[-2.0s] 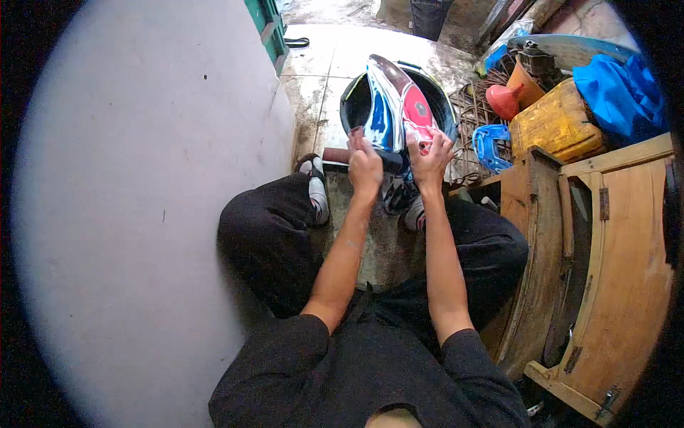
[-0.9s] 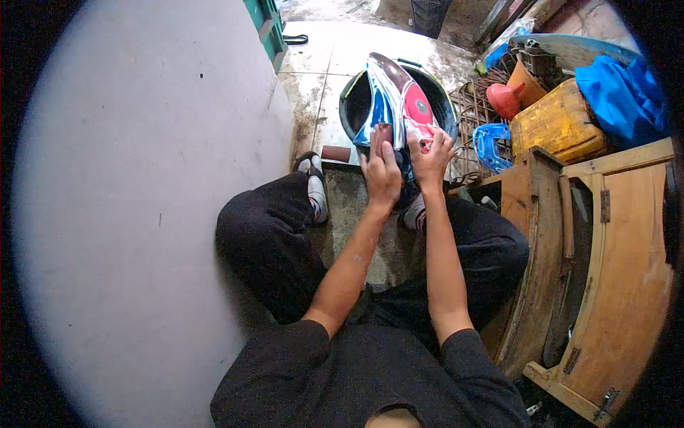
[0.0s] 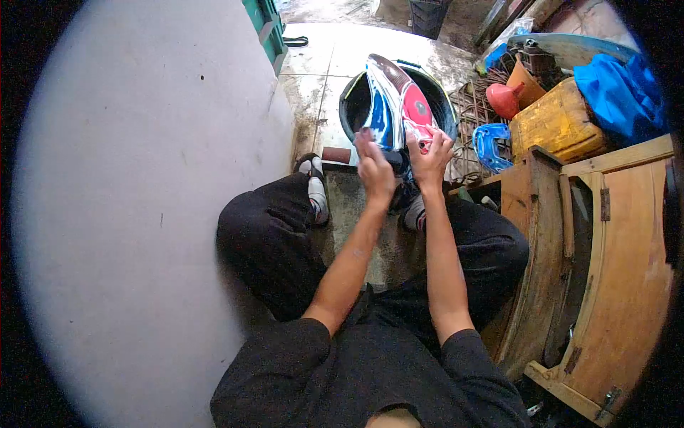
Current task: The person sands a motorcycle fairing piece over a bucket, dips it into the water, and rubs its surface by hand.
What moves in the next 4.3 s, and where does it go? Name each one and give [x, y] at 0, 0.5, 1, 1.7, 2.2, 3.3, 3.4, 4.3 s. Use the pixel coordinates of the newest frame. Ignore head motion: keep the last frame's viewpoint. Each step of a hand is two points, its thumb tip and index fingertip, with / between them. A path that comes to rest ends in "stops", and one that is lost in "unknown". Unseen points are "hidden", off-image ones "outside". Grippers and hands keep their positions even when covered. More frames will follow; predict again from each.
small brown sandpaper piece: [364, 136] [355, 133] [357, 140] [355, 139] [353, 136] [385, 139] [364, 134] [365, 144]
left hand: [371, 142]/[366, 130] [361, 136]/[358, 127] [368, 142]/[359, 131] [366, 140]/[358, 138] [361, 134]/[355, 127] [396, 151]/[386, 132] [372, 138]/[364, 127] [377, 152]/[366, 137]

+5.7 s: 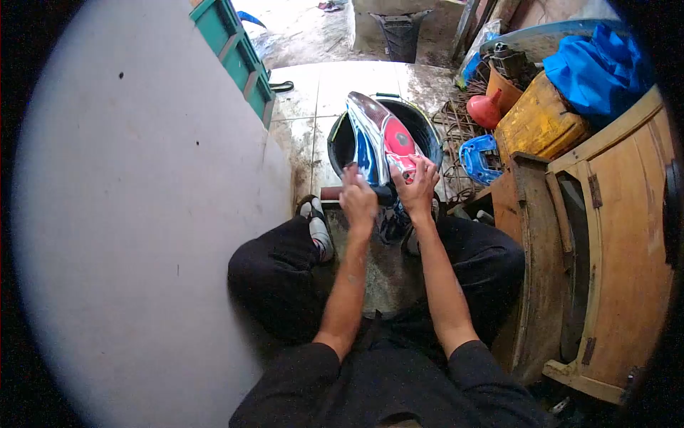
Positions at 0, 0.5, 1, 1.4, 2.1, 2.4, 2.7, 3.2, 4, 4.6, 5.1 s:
small brown sandpaper piece: [351, 170] [366, 160] [358, 162] [369, 159] [368, 155] [369, 158] [370, 149] [374, 160] [377, 159] [361, 152] [361, 148]
left hand: [358, 174]/[352, 166] [374, 173]/[367, 154] [367, 171]/[360, 155] [374, 170]/[369, 153] [375, 162]/[373, 152] [377, 164]/[374, 157] [378, 161]/[373, 148] [383, 163]/[377, 153] [383, 167]/[379, 160] [367, 154]/[366, 150] [366, 151]/[365, 144]

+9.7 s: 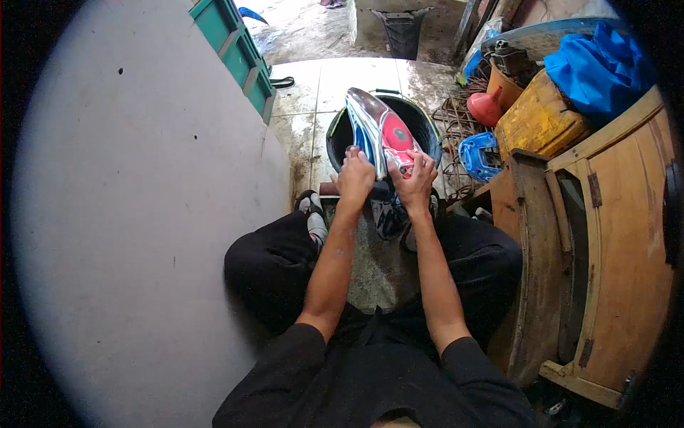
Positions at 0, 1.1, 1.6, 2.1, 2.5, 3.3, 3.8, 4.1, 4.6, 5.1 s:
small brown sandpaper piece: [353, 152] [350, 151] [366, 152] [366, 145] [355, 153] [365, 156] [358, 149] [366, 147] [354, 154] [371, 148]
left hand: [360, 153]/[357, 153] [358, 149]/[356, 150] [378, 155]/[372, 156] [373, 149]/[369, 144] [364, 154]/[357, 148] [374, 155]/[369, 149] [367, 149]/[358, 144] [376, 153]/[369, 147] [363, 156]/[356, 150] [381, 156]/[373, 145]

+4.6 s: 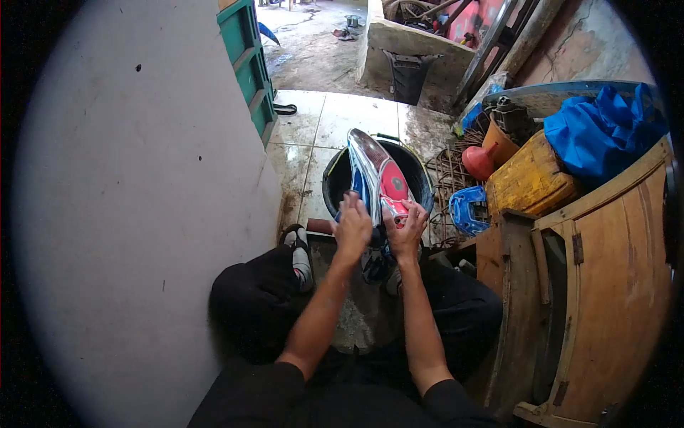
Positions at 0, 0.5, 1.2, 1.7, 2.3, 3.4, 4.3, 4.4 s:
small brown sandpaper piece: [351, 198] [369, 195] [369, 193] [351, 197] [349, 193] [354, 205] [340, 209] [342, 211]
left hand: [360, 201]/[352, 194] [378, 205]/[371, 192] [378, 203]/[372, 190] [362, 202]/[356, 190] [357, 199]/[353, 186] [357, 214]/[356, 198] [345, 215]/[343, 204] [345, 217]/[344, 206]

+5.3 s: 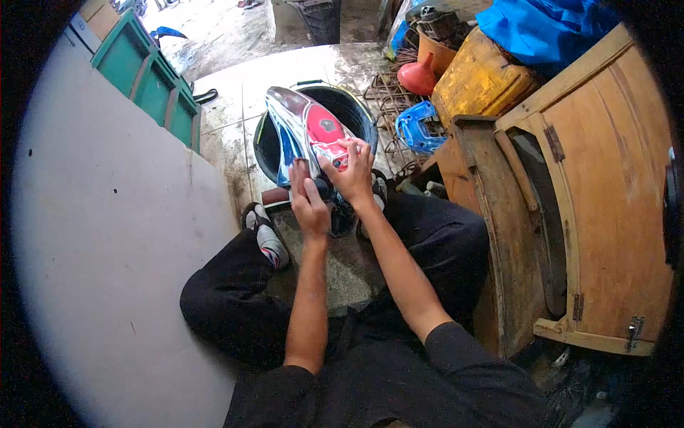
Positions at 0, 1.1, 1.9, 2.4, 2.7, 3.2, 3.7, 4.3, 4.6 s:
small brown sandpaper piece: [299, 168] [299, 165] [291, 167] [279, 174] [286, 175] [284, 178] [304, 168] [278, 174] [281, 171]
left hand: [305, 181]/[301, 164] [305, 176]/[302, 159] [300, 174]/[296, 160] [286, 178]/[282, 167] [296, 182]/[287, 168] [292, 183]/[284, 171] [309, 183]/[303, 163] [288, 175]/[280, 165] [289, 174]/[283, 166]

